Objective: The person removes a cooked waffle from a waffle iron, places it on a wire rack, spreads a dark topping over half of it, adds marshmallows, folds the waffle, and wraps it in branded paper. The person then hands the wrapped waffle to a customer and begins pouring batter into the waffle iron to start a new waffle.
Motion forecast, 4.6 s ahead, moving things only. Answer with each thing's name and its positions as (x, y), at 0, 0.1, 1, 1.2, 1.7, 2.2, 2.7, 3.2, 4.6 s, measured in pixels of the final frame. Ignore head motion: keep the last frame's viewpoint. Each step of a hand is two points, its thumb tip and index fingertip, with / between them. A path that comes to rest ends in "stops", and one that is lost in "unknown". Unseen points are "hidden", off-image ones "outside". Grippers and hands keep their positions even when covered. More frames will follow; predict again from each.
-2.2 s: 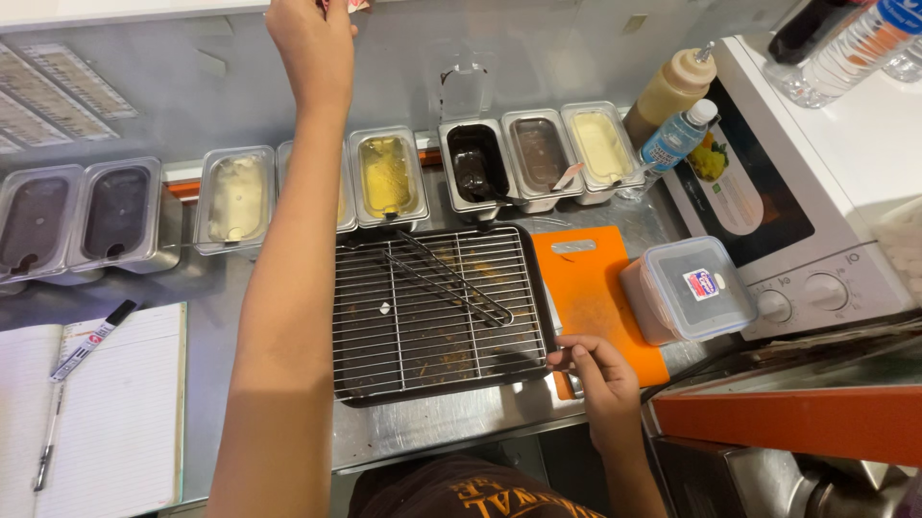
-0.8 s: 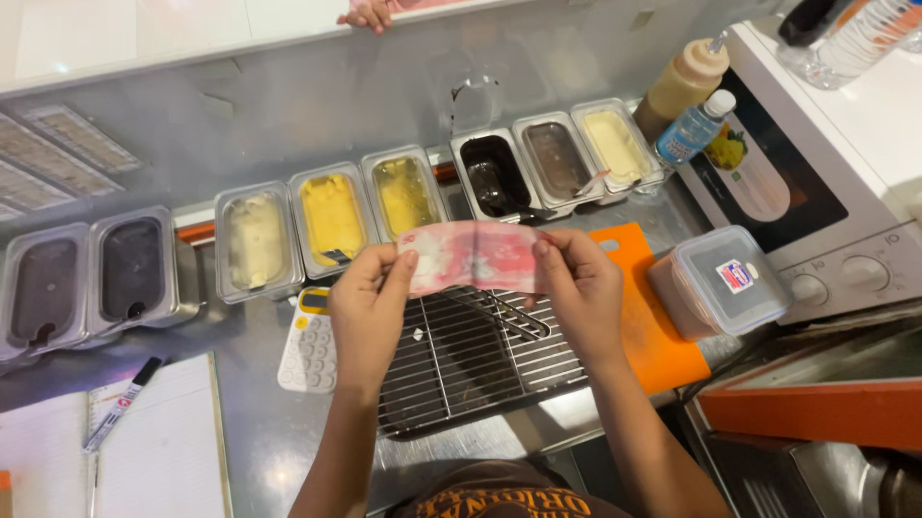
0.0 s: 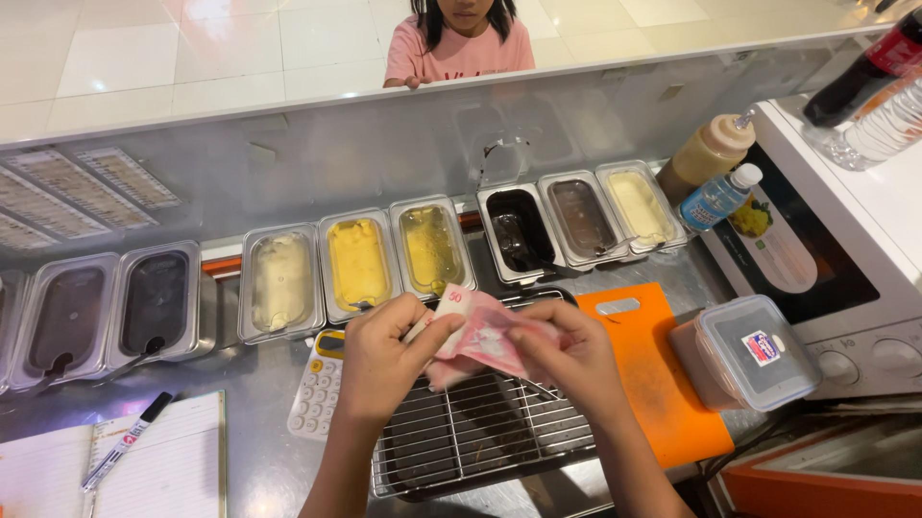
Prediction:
pink banknote: (455, 334) (433, 333) (375, 164) (408, 112) (368, 83) (380, 263) (376, 233) (388, 240) hidden
pink banknote: (497, 340) (522, 318) (519, 359) (471, 394) (503, 307) (442, 56) (415, 34) hidden hidden
left hand: (455, 320)/(424, 333) (452, 321)/(436, 328) (358, 124)/(366, 131) (388, 74)/(382, 58) (338, 63)/(355, 50) (368, 256)/(383, 250) (357, 250)/(367, 229) (351, 347)/(426, 329) unknown
right hand: (518, 334)/(517, 320) (547, 310)/(546, 303) (533, 356)/(530, 344) (488, 386)/(482, 381) (526, 306)/(520, 293) (459, 15)/(449, 24) (438, 35)/(429, 35) (444, 259)/(429, 236) unknown

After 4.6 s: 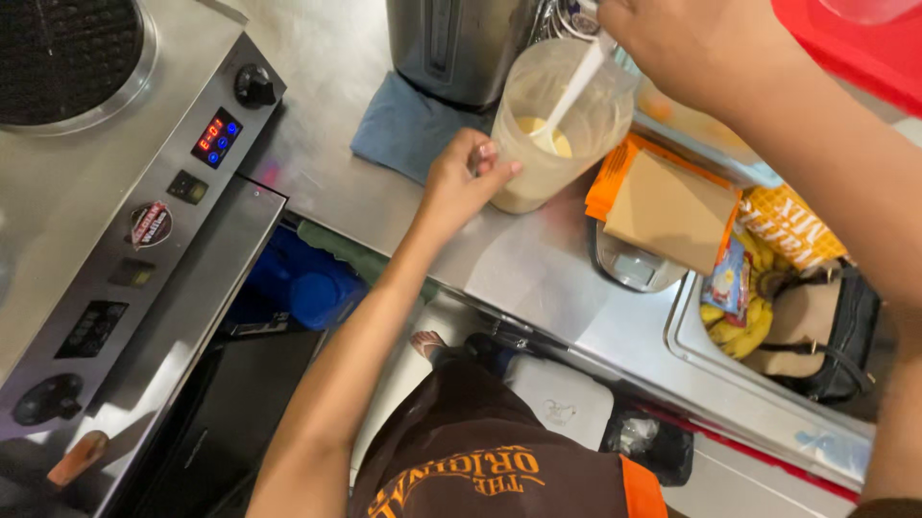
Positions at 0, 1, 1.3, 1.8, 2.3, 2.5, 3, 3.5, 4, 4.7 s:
clear plastic batter pitcher: (555, 127) (352, 200) (280, 176) (221, 124) (215, 73) (215, 63) (224, 54) (231, 55) (263, 103) (284, 134)
white plastic ladle: (572, 89) (356, 184) (260, 156) (238, 67) outside outside outside outside outside outside
left hand: (518, 165)/(490, 152) (359, 269)/(310, 293) (287, 255)/(249, 280) (246, 202)/(209, 232) (246, 146)/(213, 177) (246, 136)/(213, 170) (254, 130)/(218, 162) (257, 133)/(218, 162) (281, 167)/(251, 188) (301, 189)/(282, 197)
right hand: (629, 27)/(622, 13) (416, 165)/(399, 151) (305, 113)/(293, 103) outside outside outside outside outside outside outside

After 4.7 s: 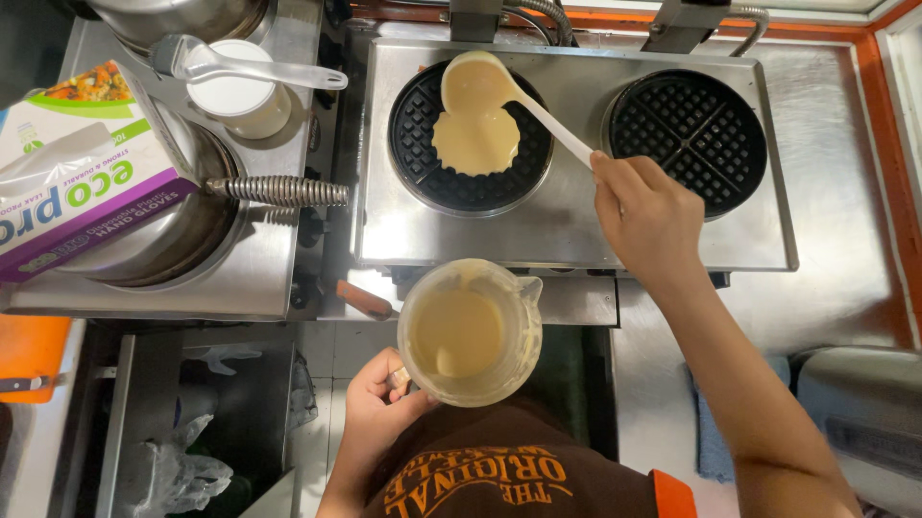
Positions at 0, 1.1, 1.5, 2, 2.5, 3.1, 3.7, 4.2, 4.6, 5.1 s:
white plastic ladle: (536, 112) (535, 109) (532, 104) (552, 129) (577, 134) (541, 109) (485, 131) (521, 86) (536, 160) (499, 97)
right hand: (601, 173)/(595, 156) (605, 167)/(599, 151) (599, 156)/(596, 147) (616, 171)/(613, 154) (647, 168)/(643, 149) (604, 141)/(604, 131) (571, 166)/(564, 149) (591, 128)/(587, 111) (626, 200)/(626, 179) (556, 141)/(551, 123)

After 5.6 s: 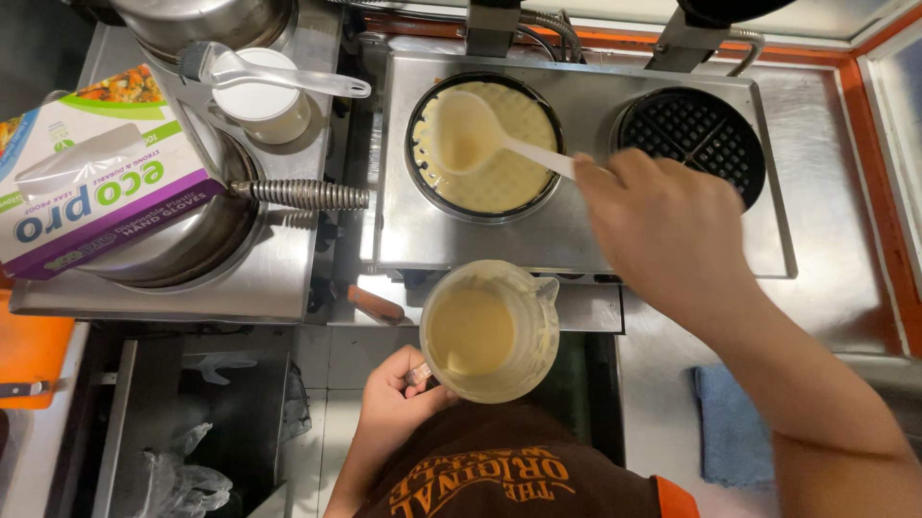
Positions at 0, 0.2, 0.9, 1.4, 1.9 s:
white plastic ladle: (519, 147) (497, 93) (502, 168) (534, 175) (614, 133)
right hand: (597, 191)/(586, 166) (568, 142)/(553, 104) (594, 233)/(573, 193) (620, 218)/(613, 200) (683, 181)/(682, 168)

